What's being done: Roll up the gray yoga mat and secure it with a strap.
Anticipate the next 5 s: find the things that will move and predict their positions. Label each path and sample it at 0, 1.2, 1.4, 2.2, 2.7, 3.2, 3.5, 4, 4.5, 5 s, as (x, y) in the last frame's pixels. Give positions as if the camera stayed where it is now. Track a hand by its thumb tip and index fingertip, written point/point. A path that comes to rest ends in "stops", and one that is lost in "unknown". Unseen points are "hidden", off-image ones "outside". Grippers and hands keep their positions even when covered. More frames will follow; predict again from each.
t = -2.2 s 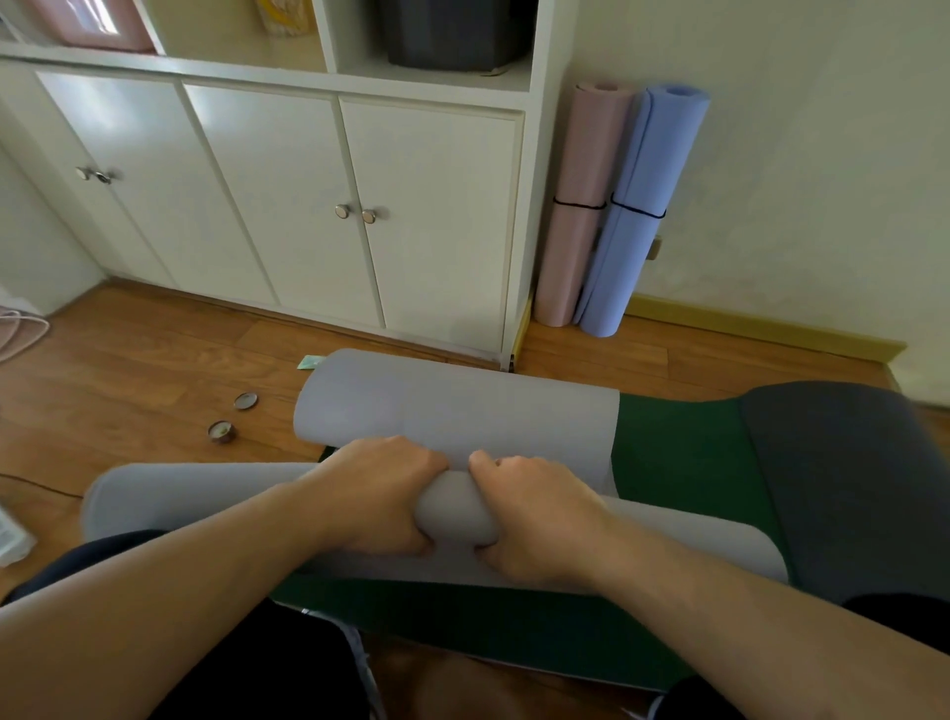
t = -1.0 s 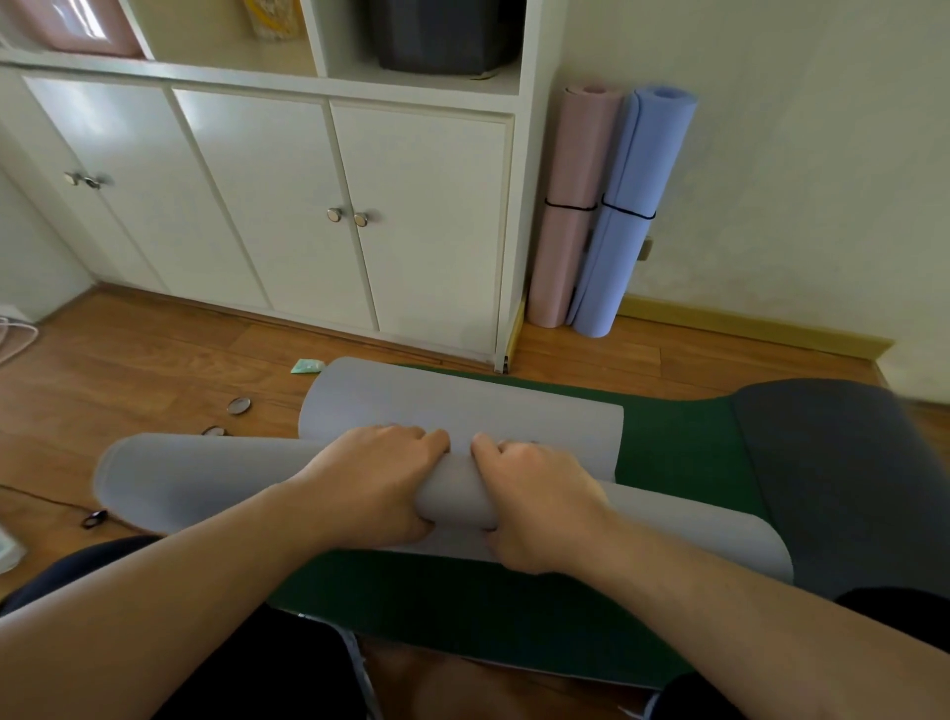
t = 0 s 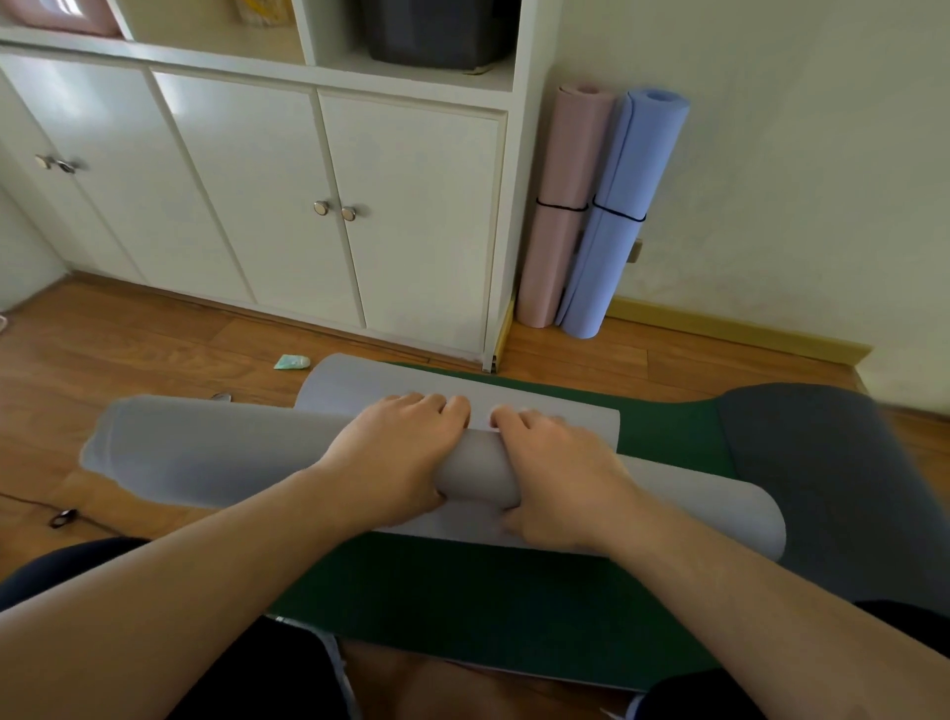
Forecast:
gray yoga mat: (472, 463) (479, 457) (477, 466) (506, 441) (521, 456) (564, 460) (605, 477) (610, 476) (633, 484) (599, 508)
left hand: (457, 481)/(468, 419) (470, 480)/(471, 415) (470, 501)/(469, 425) (432, 452)/(402, 399) (447, 370)/(413, 360) (459, 347)/(422, 348) (487, 365)/(448, 361) (494, 366)/(464, 369) (496, 369)/(478, 377) (496, 360)/(480, 369)
right hand: (500, 511)/(494, 432) (504, 502)/(502, 423) (504, 507)/(500, 430) (529, 488)/(521, 380) (518, 457)/(511, 405) (430, 443)/(493, 372) (419, 439)/(448, 425) (462, 424)/(465, 430) (455, 445)/(460, 454) (525, 382)/(525, 405)

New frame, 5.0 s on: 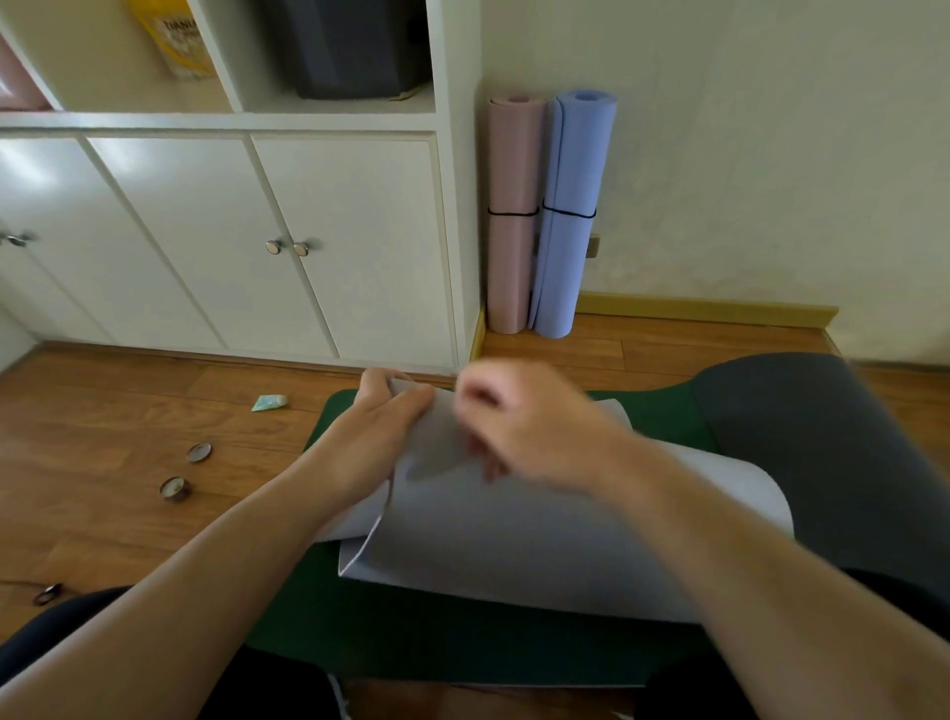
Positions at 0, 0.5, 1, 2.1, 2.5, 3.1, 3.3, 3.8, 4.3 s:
gray yoga mat: (549, 512) (528, 480) (501, 485) (483, 480) (483, 484) (478, 491) (478, 504) stops
left hand: (429, 380)/(419, 389) (365, 375)/(379, 384) (341, 394)/(341, 390) (402, 527)/(390, 466) (435, 507)/(423, 443) (447, 521)/(443, 454) (449, 543)/(451, 463) (456, 528)/(451, 451) (459, 532)/(451, 449)
right hand: (455, 398)/(456, 422) (535, 511)/(528, 422) (497, 493)/(501, 421) (568, 489)/(555, 419) (556, 499)/(537, 428) (533, 536)/(510, 441) (526, 532)/(513, 459) (524, 534)/(505, 458) (516, 542)/(490, 446)

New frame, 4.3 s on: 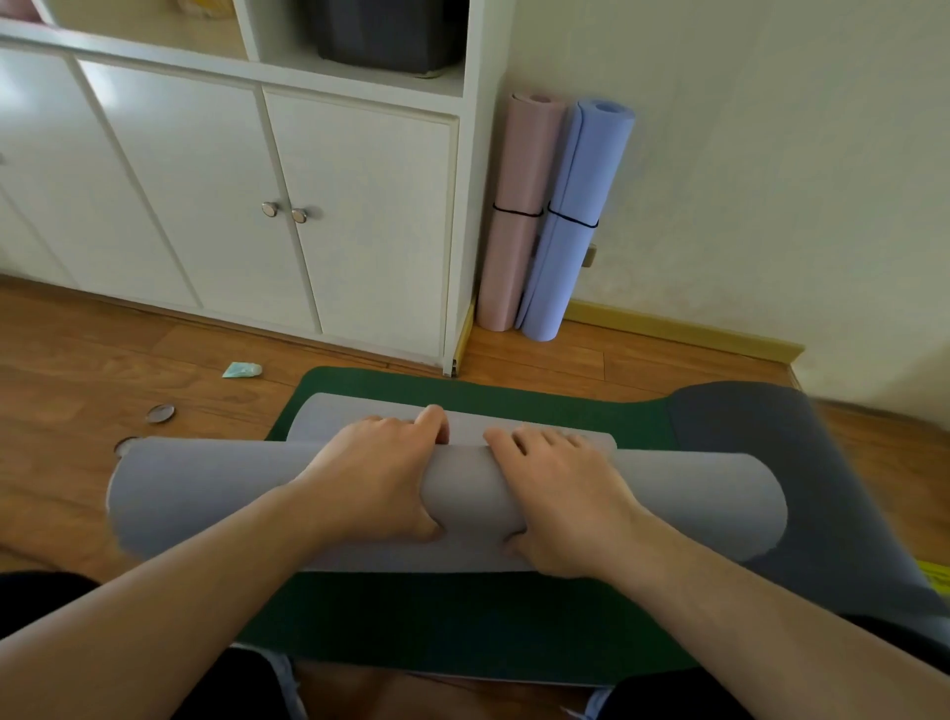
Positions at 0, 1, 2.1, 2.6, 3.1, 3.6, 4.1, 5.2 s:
gray yoga mat: (468, 497) (474, 486) (483, 483) (485, 497) (486, 500) (485, 498) (487, 490) (497, 490)
left hand: (451, 523)/(450, 439) (454, 511)/(458, 427) (461, 507)/(470, 429) (459, 527)/(475, 419) (461, 532)/(474, 426) (465, 523)/(470, 440) (470, 510)/(472, 433) (480, 512)/(484, 415)
right hand: (504, 538)/(488, 441) (505, 527)/(493, 435) (512, 521)/(503, 435) (507, 532)/(515, 463) (509, 527)/(516, 453) (504, 525)/(507, 445) (505, 531)/(502, 424) (527, 543)/(517, 417)

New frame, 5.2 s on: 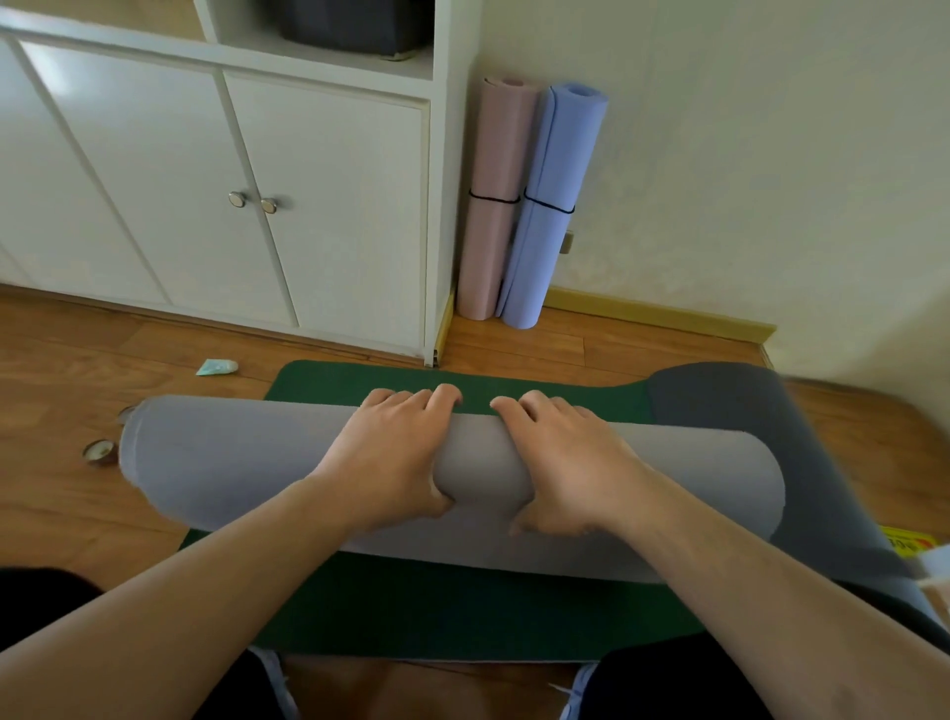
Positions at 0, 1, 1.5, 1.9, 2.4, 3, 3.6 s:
gray yoga mat: (478, 475) (479, 483) (479, 485) (471, 482) (501, 448) (510, 440) (520, 510)
left hand: (461, 497)/(462, 401) (448, 513)/(460, 396) (453, 518)/(464, 394) (476, 504)/(460, 402) (296, 321)/(292, 324) (365, 337)/(341, 320) (425, 351)/(388, 336)
right hand: (508, 526)/(496, 401) (499, 513)/(497, 426) (505, 508)/(497, 424) (484, 519)/(467, 399) (551, 456)/(543, 378) (560, 441)/(560, 365) (370, 436)/(431, 345)

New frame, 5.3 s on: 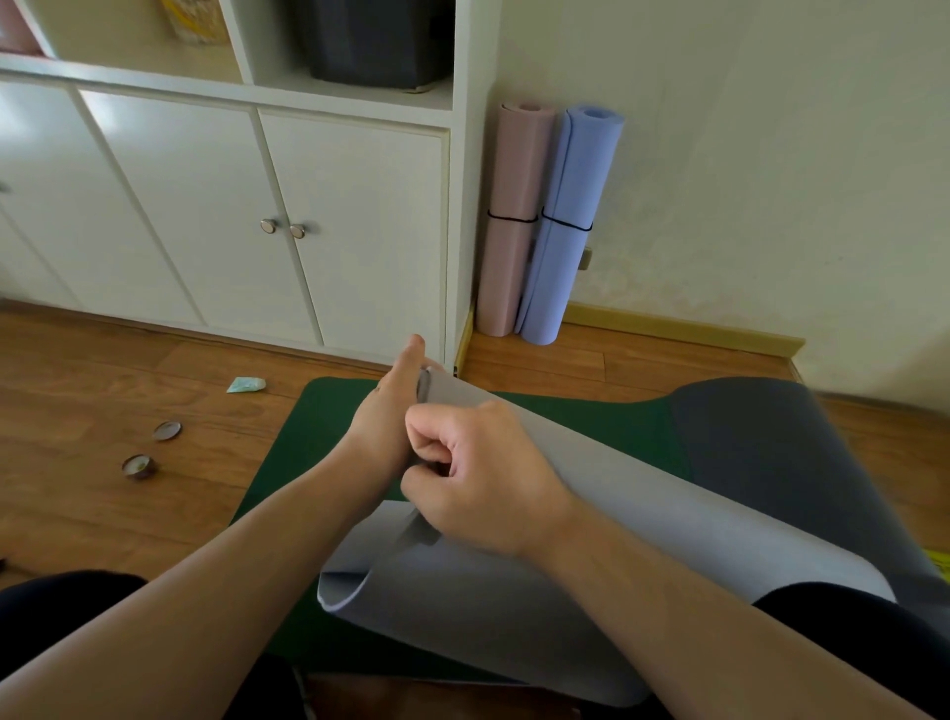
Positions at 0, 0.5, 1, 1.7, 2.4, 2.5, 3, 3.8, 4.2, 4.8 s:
gray yoga mat: (594, 512) (601, 502) (594, 506) (542, 487) (523, 472) (524, 473) (499, 502) (500, 495) (491, 491) (492, 490)
right hand: (420, 460)/(444, 466) (416, 467)/(447, 467) (401, 484)/(428, 487) (606, 375)/(592, 329) (545, 477)/(558, 388) (540, 475)/(555, 392) (497, 529)/(505, 414) (549, 519)/(538, 423) (531, 511)/(525, 427) (514, 512)/(509, 414)

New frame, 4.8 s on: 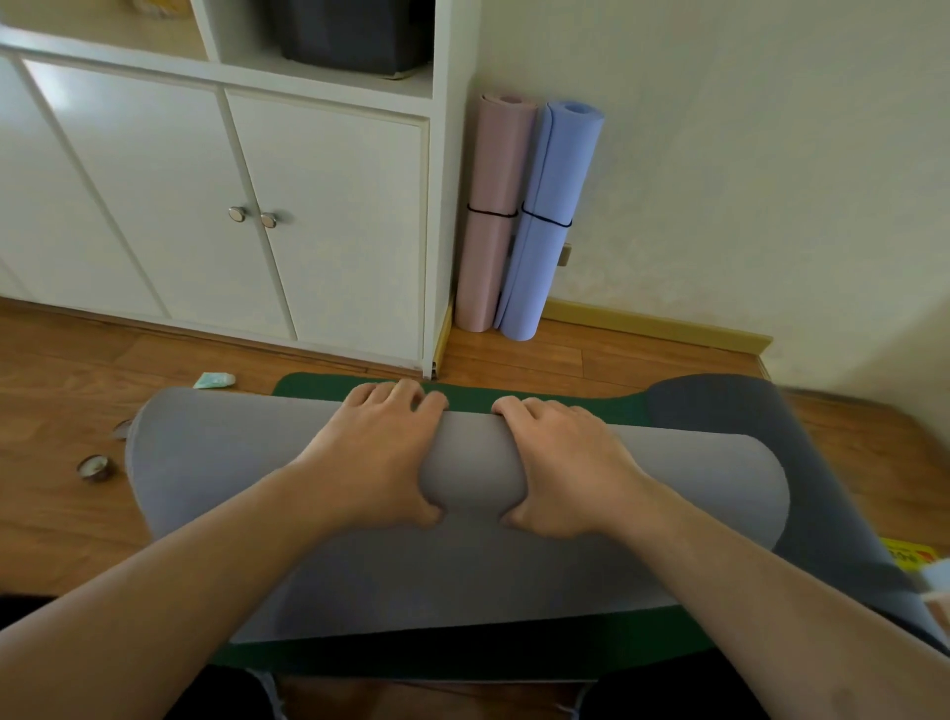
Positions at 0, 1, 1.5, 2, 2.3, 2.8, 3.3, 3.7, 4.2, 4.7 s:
left hand: (449, 522)/(450, 405) (458, 504)/(452, 415) (457, 513)/(460, 394) (453, 531)/(465, 400) (459, 514)/(458, 407) (462, 513)/(464, 400) (453, 524)/(469, 399) (461, 525)/(468, 399) (463, 516)/(468, 410) (463, 528)/(482, 409)
right hand: (495, 512)/(490, 412) (494, 526)/(491, 384) (484, 515)/(488, 404) (485, 519)/(486, 421) (493, 529)/(484, 401) (491, 533)/(485, 388) (488, 524)/(483, 409) (489, 518)/(482, 405) (492, 548)/(480, 399) (484, 538)/(480, 426)

